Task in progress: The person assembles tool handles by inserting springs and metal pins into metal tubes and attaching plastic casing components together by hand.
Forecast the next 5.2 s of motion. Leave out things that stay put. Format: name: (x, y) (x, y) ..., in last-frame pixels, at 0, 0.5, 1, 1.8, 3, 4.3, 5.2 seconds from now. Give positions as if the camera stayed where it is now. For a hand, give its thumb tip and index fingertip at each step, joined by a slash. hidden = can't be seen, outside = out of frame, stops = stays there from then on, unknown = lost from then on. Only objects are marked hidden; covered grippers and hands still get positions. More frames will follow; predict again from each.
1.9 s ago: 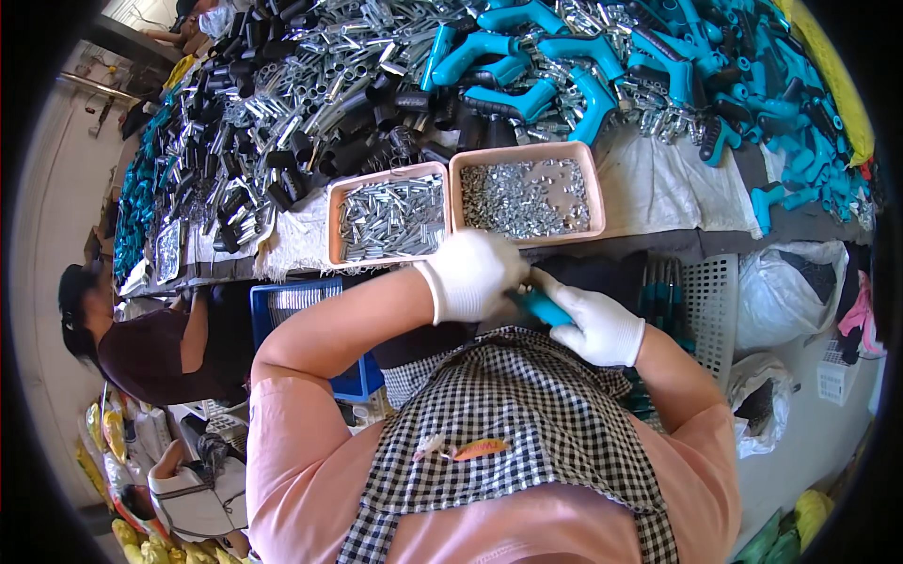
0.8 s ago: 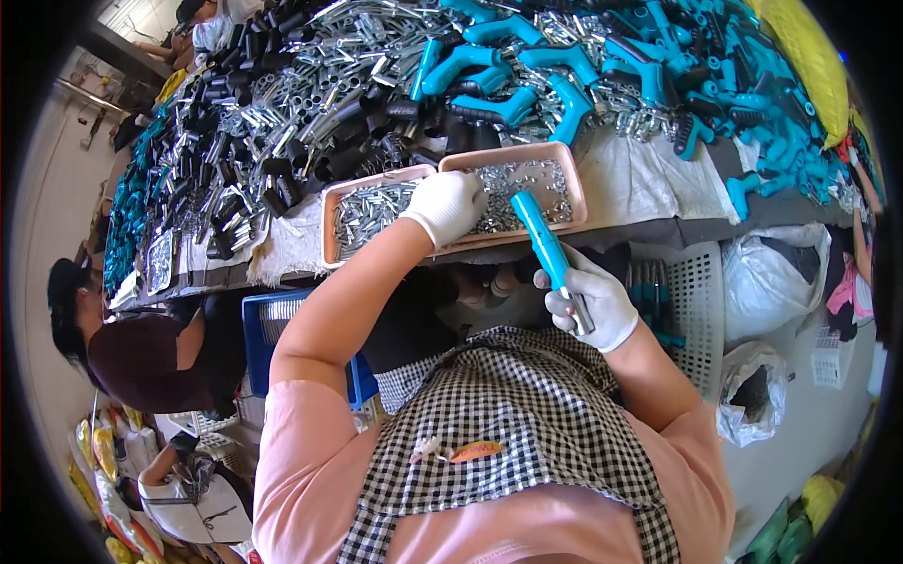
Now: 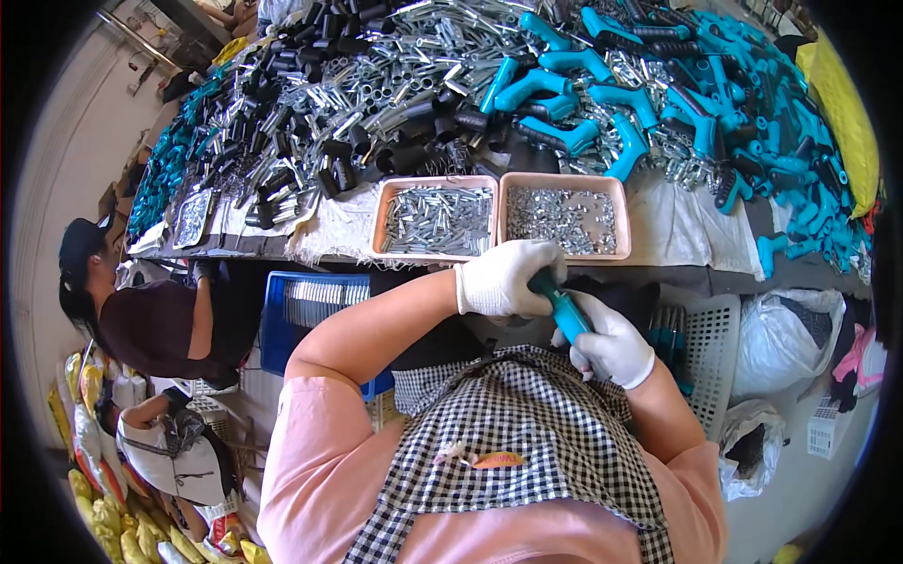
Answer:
teal tube casing with metal barrel: (567, 313) (558, 325) (598, 266) (543, 314) (498, 324) (479, 300) (469, 299)
black plastic sleeve: hidden hidden hidden (533, 265) (509, 278) (490, 258) (491, 278)
teal pistol handle with black grip: (562, 135) (562, 135) (562, 135) (562, 135) (562, 135) (562, 135) (482, 112)
left hand: (547, 308)/(555, 286) (530, 340)/(530, 316) (522, 185)/(496, 154) (518, 240)/(534, 239) (528, 312)/(521, 308) (514, 287)/(505, 283) (500, 303)/(494, 280)
right hand: (576, 344)/(557, 297) (574, 352)/(571, 307) (611, 288)/(590, 260) (559, 316)/(530, 302) (594, 134)/(588, 130) (589, 133)/(594, 128) (493, 140)/(498, 82)

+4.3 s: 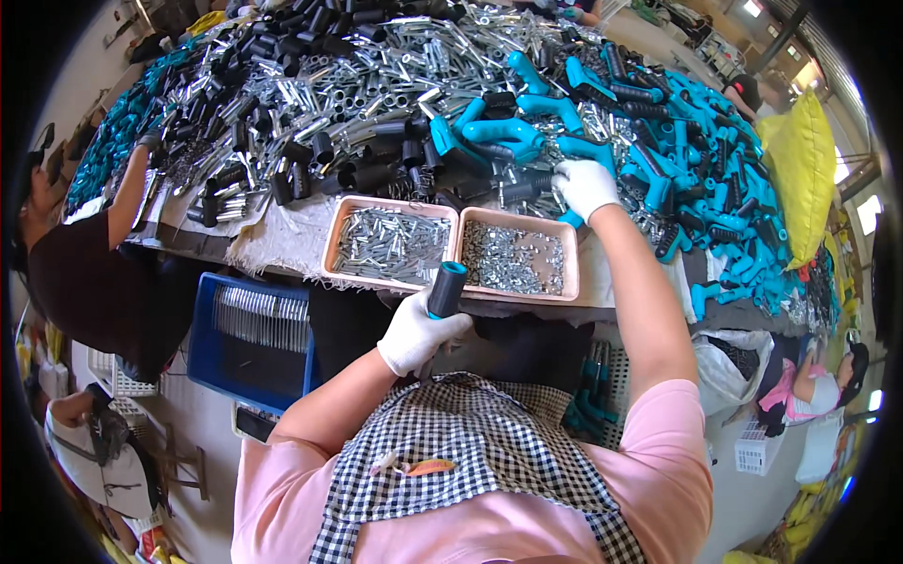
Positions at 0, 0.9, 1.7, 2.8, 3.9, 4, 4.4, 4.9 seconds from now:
teal tube casing with metal barrel: (432, 331) (421, 329) (403, 339) (393, 325) (405, 362) (415, 379) (408, 382) (403, 248)
black plastic sleeve: (446, 290) (444, 310) (461, 340) (452, 318) (452, 356) (464, 381) (459, 377) (437, 299)
teal pistol handle with black grip: (451, 144) (452, 142) (554, 335) (521, 326) (513, 346) (541, 373) (534, 336) (480, 356)
left hand: (467, 321)/(458, 316) (453, 335)/(446, 312) (437, 345)/(435, 328) (426, 331)/(422, 314) (443, 371)/(439, 350) (448, 374)/(447, 352) (437, 412)/(439, 396) (402, 256)/(383, 210)
right hand: (551, 179)/(555, 174) (456, 171)/(473, 115) (552, 353)/(534, 329) (536, 397)/(546, 298) (573, 345)/(548, 319) (576, 312)/(555, 284) (519, 395)/(511, 357) (469, 393)/(471, 322)

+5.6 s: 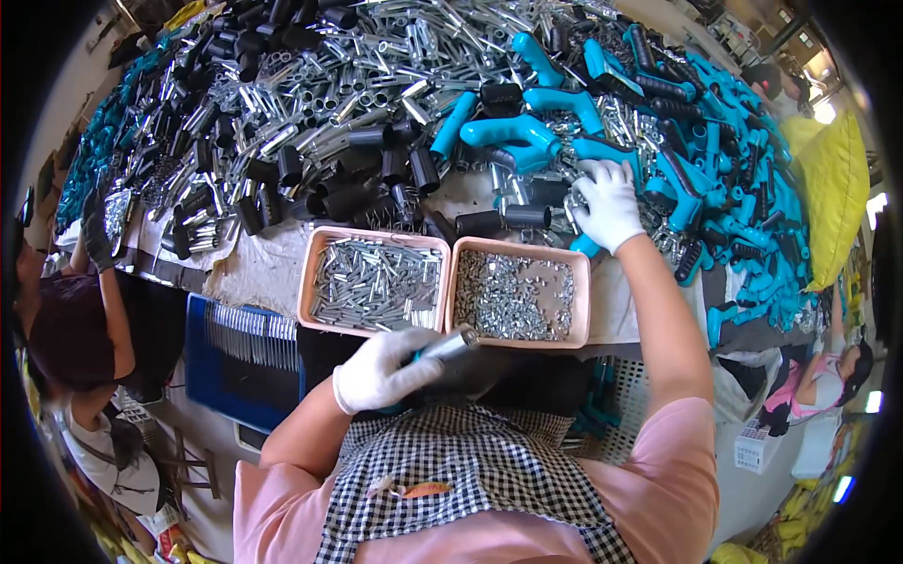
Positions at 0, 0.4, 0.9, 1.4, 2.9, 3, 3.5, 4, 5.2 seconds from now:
teal tube casing with metal barrel: (427, 355) (455, 381) (455, 382) (439, 375) (422, 382) (423, 386) (386, 383) (390, 415) (207, 283)
teal pistol handle with black grip: hidden hidden hidden hidden hidden hidden (413, 424) (420, 453) hidden
metal nozzle fitting: hidden hidden hidden hidden (553, 212) (552, 230) (474, 358) (445, 405) (454, 373)
left hand: (441, 368)/(448, 348) (465, 396)/(469, 379) (464, 397)/(467, 381) (451, 392)/(450, 375) (437, 399)/(435, 377) (438, 404)/(436, 380) (421, 395)/(418, 384) (426, 434)/(435, 418) (223, 286)/(218, 289)
right hand: (574, 206)/(578, 191) (589, 190)/(594, 178) (490, 207)/(501, 203) (519, 193)/(521, 191) (538, 182)/(537, 181) (546, 195)/(547, 192) (475, 349)/(470, 348) (444, 399)/(437, 402) (449, 395)/(437, 353)

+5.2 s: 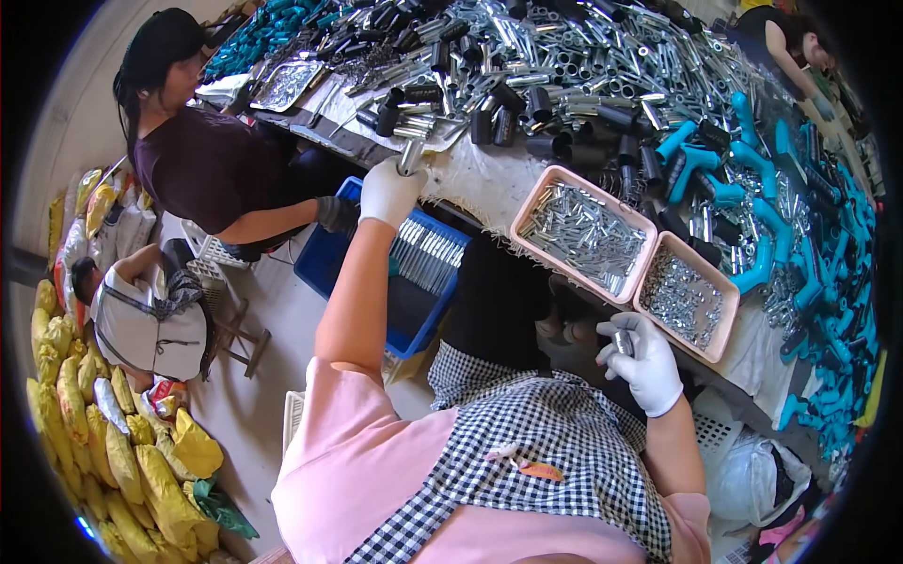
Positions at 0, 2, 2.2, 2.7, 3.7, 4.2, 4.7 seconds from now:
teal tube casing with metal barrel: (405, 166) (594, 394) (592, 395) (591, 392) (592, 395) (592, 394) (595, 403)
metal nozzle fitting: (621, 341) (655, 405) (661, 406) (653, 403) (657, 407) (652, 405) (641, 418)
left hand: (424, 175)/(411, 178) (609, 419)/(601, 393) (608, 418)/(599, 392) (608, 415)/(600, 390) (608, 420)/(600, 394) (608, 419)/(599, 393) (599, 423)/(601, 404)
right hand: (611, 358)/(611, 319) (642, 412)/(654, 400) (638, 415)/(653, 383) (636, 412)/(651, 392) (638, 420)/(648, 397) (632, 421)/(651, 410) (629, 425)/(646, 420)

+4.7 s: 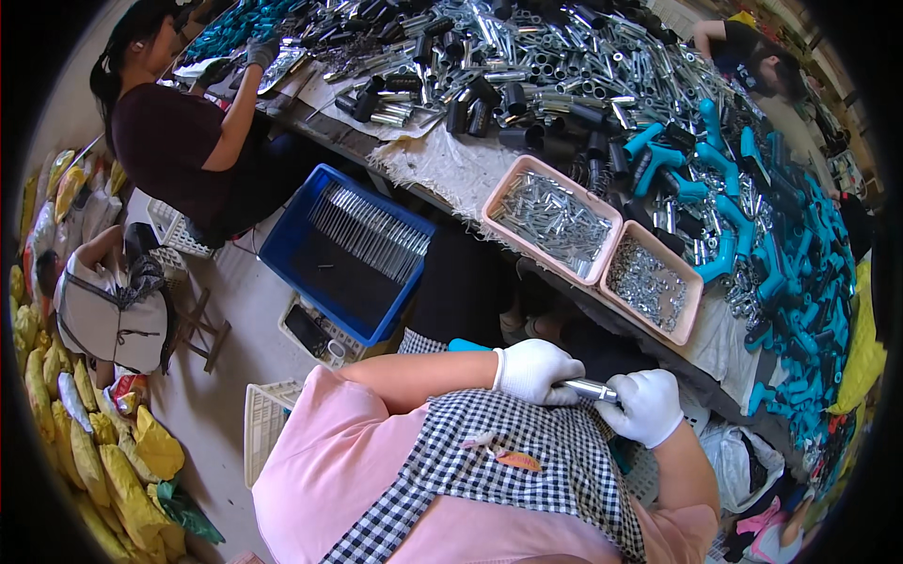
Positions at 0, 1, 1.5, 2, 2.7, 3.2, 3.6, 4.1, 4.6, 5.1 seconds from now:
teal tube casing with metal barrel: (564, 384) (561, 368) (559, 364) (560, 366) (559, 366) (557, 357) (479, 281) (547, 328) (555, 336) hidden
black plastic sleeve: hidden hidden hidden hidden hidden hidden (512, 332) (567, 346) hidden hidden
teal pistol handle with black grip: (468, 347) (468, 352) (469, 350) (472, 351) (473, 351) (469, 349) (545, 352) (593, 381) (570, 371) hidden
metal nozzle fitting: (612, 396) (614, 370) (611, 368) (613, 372) (613, 372) (611, 360) (435, 207) hidden hidden hidden
left hand: (570, 404)/(570, 385) (569, 388)/(569, 362) (571, 385)/(570, 360) (570, 385)/(568, 362) (569, 387)/(569, 362) (569, 378)/(564, 354) (480, 259)/(491, 266) (552, 324)/(561, 333) (565, 341)/(572, 350) (548, 310)/(559, 316)
right hand: (601, 404)/(617, 398) (726, 497)/(731, 460) (727, 465)/(733, 423) (640, 503)/(658, 448) (697, 496)/(720, 451) (707, 489)/(732, 447) (698, 509)/(725, 473) (585, 379)/(583, 364) (565, 356)/(563, 361) (547, 308)/(562, 297)

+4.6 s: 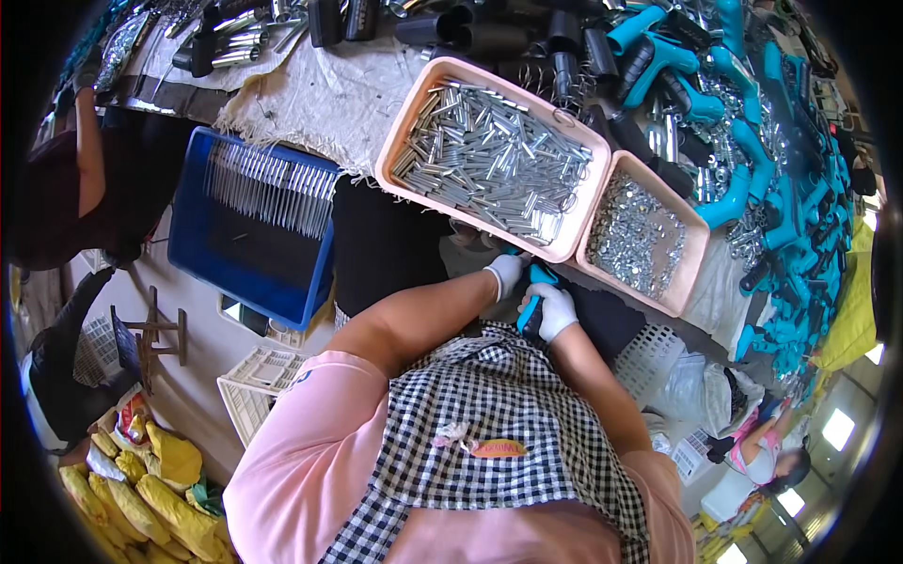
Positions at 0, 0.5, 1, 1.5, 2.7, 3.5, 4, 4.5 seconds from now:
teal pistol handle with black grip: (536, 293) hidden hidden hidden (561, 386) hidden hidden hidden
left hand: (526, 252)/(536, 260) (501, 231)/(516, 234) (508, 271)/(498, 259) (517, 292)/(506, 277) (569, 347)/(564, 324) (562, 334)/(555, 311) (562, 319)/(564, 290) outside
right hand: (529, 286)/(527, 292) (500, 226)/(516, 207) (480, 240)/(487, 231) (490, 244)/(486, 243) (559, 389)/(559, 389) (642, 331)/(645, 330) (650, 122)/(654, 123) (644, 131)/(653, 129)

